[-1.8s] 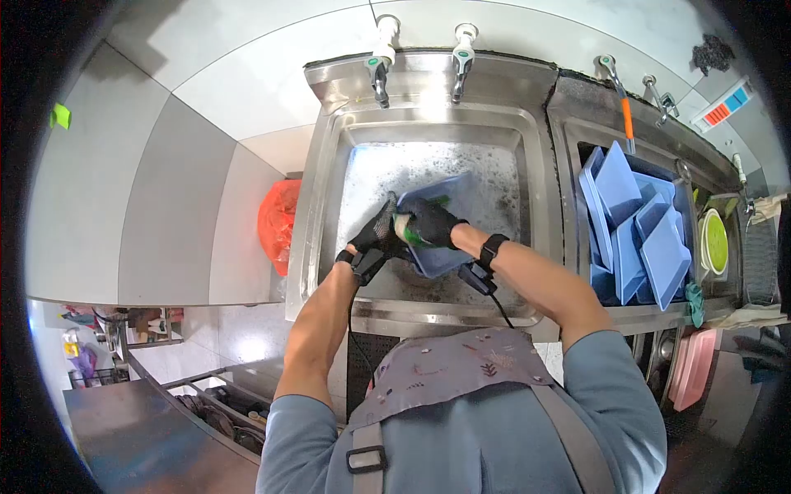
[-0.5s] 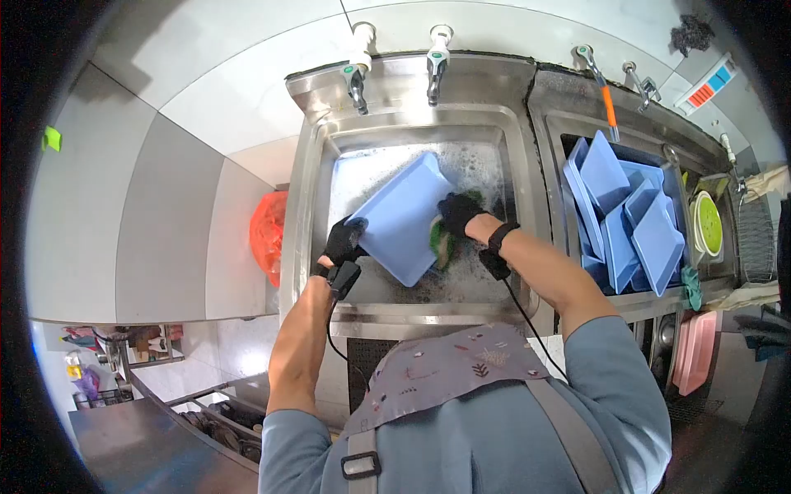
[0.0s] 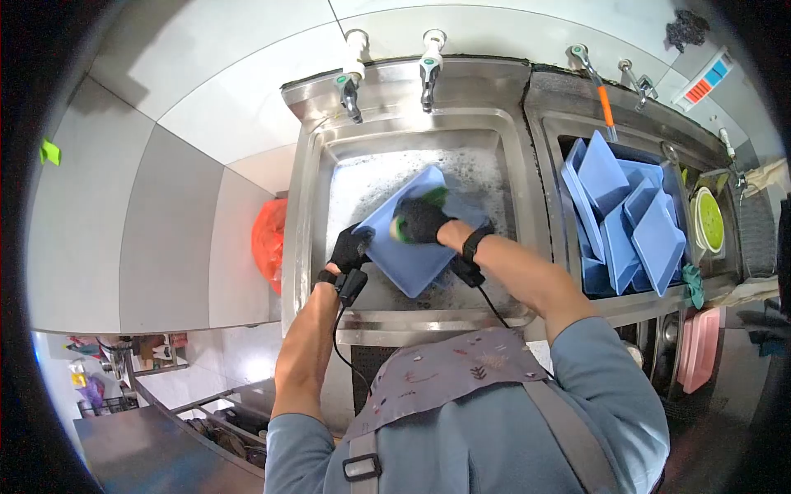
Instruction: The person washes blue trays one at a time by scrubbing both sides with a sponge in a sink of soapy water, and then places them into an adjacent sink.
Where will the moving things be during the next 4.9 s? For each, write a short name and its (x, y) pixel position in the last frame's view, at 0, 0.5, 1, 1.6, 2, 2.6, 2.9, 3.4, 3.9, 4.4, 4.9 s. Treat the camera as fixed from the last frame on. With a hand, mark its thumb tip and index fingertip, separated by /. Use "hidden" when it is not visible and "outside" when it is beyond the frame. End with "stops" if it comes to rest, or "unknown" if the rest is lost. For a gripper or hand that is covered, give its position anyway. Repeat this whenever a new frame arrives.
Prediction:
light blue plastic tray: (414, 235) (388, 218) (403, 182) (421, 200) (422, 212) (423, 220) (421, 221) (418, 233) (424, 231) (421, 233) (418, 242)
green scouring sponge cloth: (414, 212) (458, 227) (454, 182) (467, 217) (453, 216) (399, 215) (429, 204) (409, 199) (432, 218) (449, 239) (402, 192)
left hand: (371, 235)/(373, 232) (341, 209)/(341, 207) (350, 216)/(358, 194) (369, 227)/(365, 208) (373, 230)/(381, 217) (396, 236)/(397, 207) (398, 241)/(393, 208) (401, 240)/(391, 213) (407, 238)/(395, 209) (404, 241)/(395, 217) (383, 228)/(390, 215)
right hand: (405, 228)/(404, 221) (460, 207)/(463, 205) (467, 170)/(470, 160) (467, 223)/(464, 212) (462, 208)/(464, 191) (402, 219)/(390, 204) (424, 188)/(422, 173) (414, 205)/(408, 196) (419, 195)/(418, 181) (443, 204)/(441, 197) (404, 197)/(400, 191)

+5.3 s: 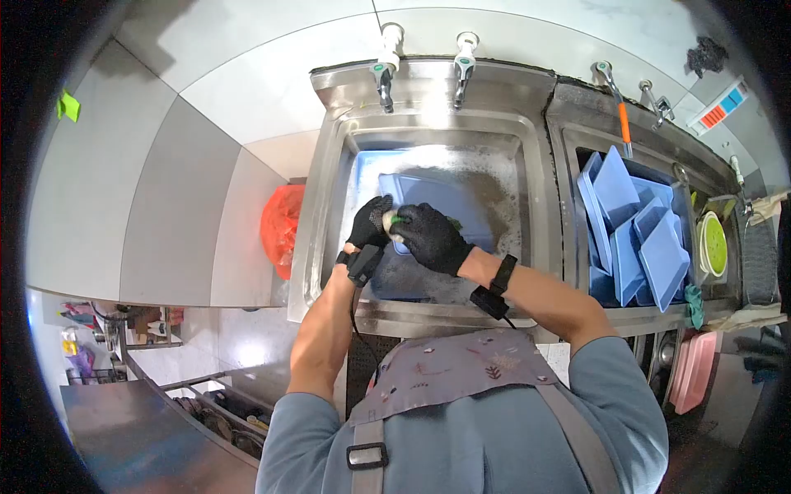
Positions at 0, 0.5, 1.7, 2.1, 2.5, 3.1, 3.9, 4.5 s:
light blue plastic tray: (433, 210) (413, 204) (415, 198) (404, 210) (398, 211) (397, 213) (607, 229) (656, 205)
green scouring sponge cloth: (395, 224) (459, 207) (434, 182) (446, 202) (462, 213) hidden hidden (483, 262)
left hand: (397, 221)/(398, 208) (373, 213)/(373, 206) (407, 229)/(400, 236) (394, 241)/(388, 232) (370, 244)/(366, 226) (365, 251)/(363, 236) (597, 244)/(610, 242) (498, 201)/(504, 187)
right hand: (405, 235)/(397, 228) (460, 216)/(458, 215) (436, 183)/(435, 174) (437, 175)/(436, 168) (465, 198)/(461, 200) (476, 254)/(474, 246) (481, 278)/(478, 274) (483, 261)/(482, 253)

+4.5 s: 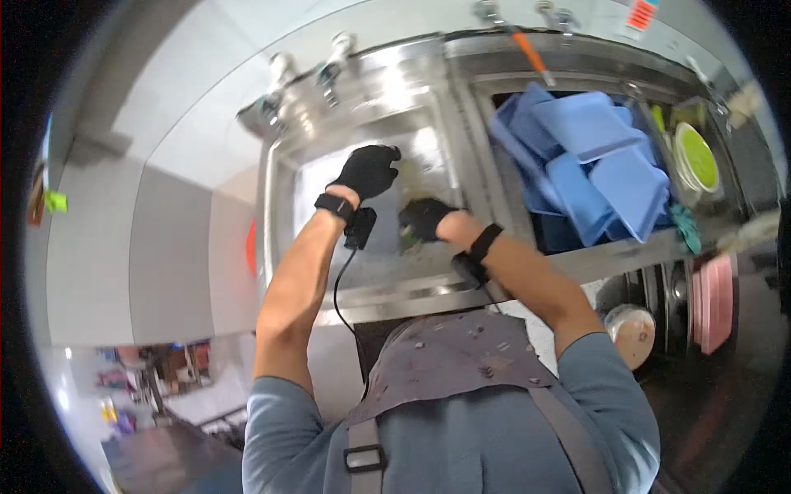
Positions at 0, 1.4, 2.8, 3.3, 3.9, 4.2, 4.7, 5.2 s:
blue plastic tray: hidden (372, 239) (369, 227) (367, 219) (378, 201) (370, 204) (379, 202) (360, 209)
green scouring sponge cloth: (409, 235) (395, 219) (419, 206) (402, 190) (346, 214) (361, 200) (342, 208) (360, 197)
left hand: (393, 172)/(397, 159) (327, 237)/(328, 239) (322, 221)/(316, 228) (321, 221)/(324, 216) (336, 217)/(338, 205) (325, 205)/(337, 211) (321, 202)/(337, 210) (328, 210)/(340, 211)
right hand: (407, 233)/(407, 226) (388, 204)/(395, 198) (410, 185)/(416, 181) (394, 171)/(404, 174) (326, 218)/(322, 210) (354, 188)/(359, 182) (327, 219)/(324, 211) (364, 203)/(364, 194)

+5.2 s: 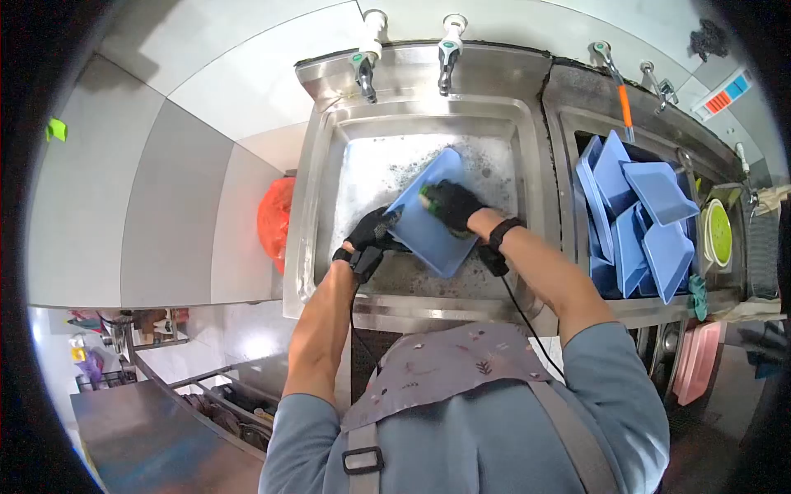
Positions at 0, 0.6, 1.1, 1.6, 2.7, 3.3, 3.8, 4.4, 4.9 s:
blue plastic tray: (435, 214) (434, 188) (410, 195) (418, 187) (425, 192) (416, 204) stops
green scouring sponge cloth: (430, 198) (404, 218) (447, 183) (427, 219) (413, 212) (445, 177) (454, 163) stops
left hand: (400, 207)/(409, 209) (394, 212)/(393, 197) (374, 214)/(373, 208) (375, 215)/(374, 209) (387, 223)/(385, 207) (380, 226)/(380, 217) (374, 227)/(371, 227) (365, 234)/(369, 239) (374, 226)/(373, 227)
right hand: (434, 205)/(433, 195) (400, 222)/(396, 215) (449, 196)/(447, 188) (423, 236)/(423, 233) (387, 231)/(377, 224) (441, 184)/(446, 184) (455, 177)/(453, 161) (452, 165)/(453, 159) (455, 166)/(457, 159)

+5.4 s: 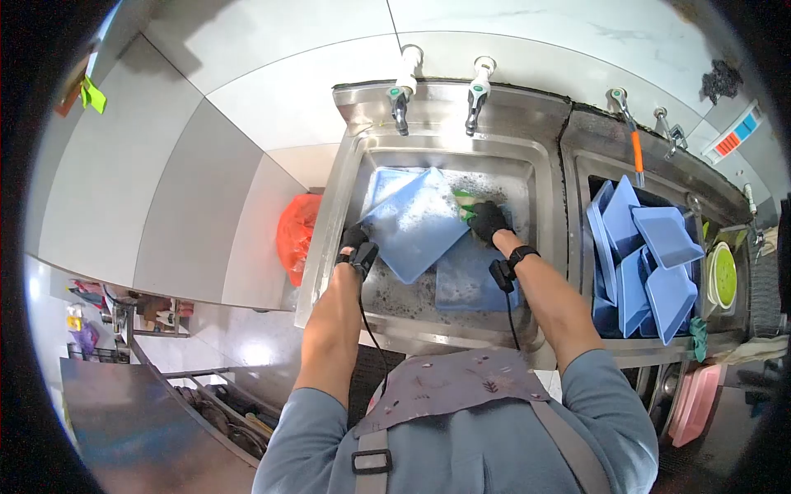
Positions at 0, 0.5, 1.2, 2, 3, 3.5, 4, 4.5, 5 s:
blue plastic tray: (414, 225) (412, 200) (428, 195) (436, 231) (437, 233) (438, 231) (437, 226) (431, 226) (441, 220)
green scouring sponge cloth: (465, 204) (489, 214) (482, 176) (442, 224) (429, 202) (423, 204) (443, 213) (460, 242) (417, 228)
left hand: (372, 232)/(375, 228) (366, 189)/(370, 180) (375, 210)/(374, 189) (390, 250)/(404, 237) (405, 254)/(417, 251) (402, 257)/(414, 250) (410, 236)/(410, 223) (394, 219)/(395, 230) (402, 219)/(407, 227)
right hand: (464, 213)/(464, 205) (488, 197)/(489, 197) (486, 174)/(483, 169) (414, 236)/(412, 229) (428, 207)/(429, 198) (426, 221)/(423, 208) (434, 222)/(434, 211) (458, 243)/(454, 224) (416, 243)/(410, 235)

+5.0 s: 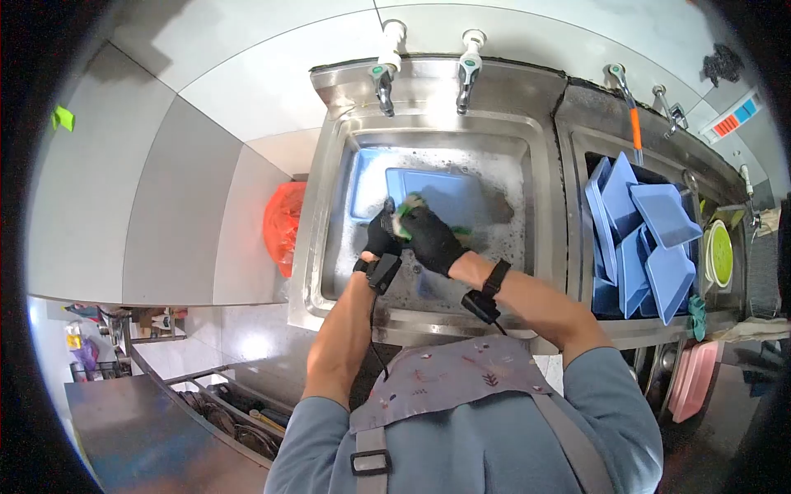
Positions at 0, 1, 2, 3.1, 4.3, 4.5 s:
blue plastic tray: (433, 204) (435, 213) (429, 213) (389, 208) (532, 164) (585, 155)
green scouring sponge cloth: (409, 215) (446, 172) (475, 224) (461, 222) (477, 238) (477, 238)
left hand: (392, 205)/(398, 212) (422, 216)/(399, 236) (399, 212)/(400, 221) (326, 204)/(345, 203) (434, 204)/(439, 217) (444, 247)/(432, 250)
right hand: (408, 231)/(401, 222) (447, 176)/(447, 173) (466, 187)/(469, 180) (463, 234)/(464, 225) (578, 230)/(577, 215) (592, 233)/(583, 222)

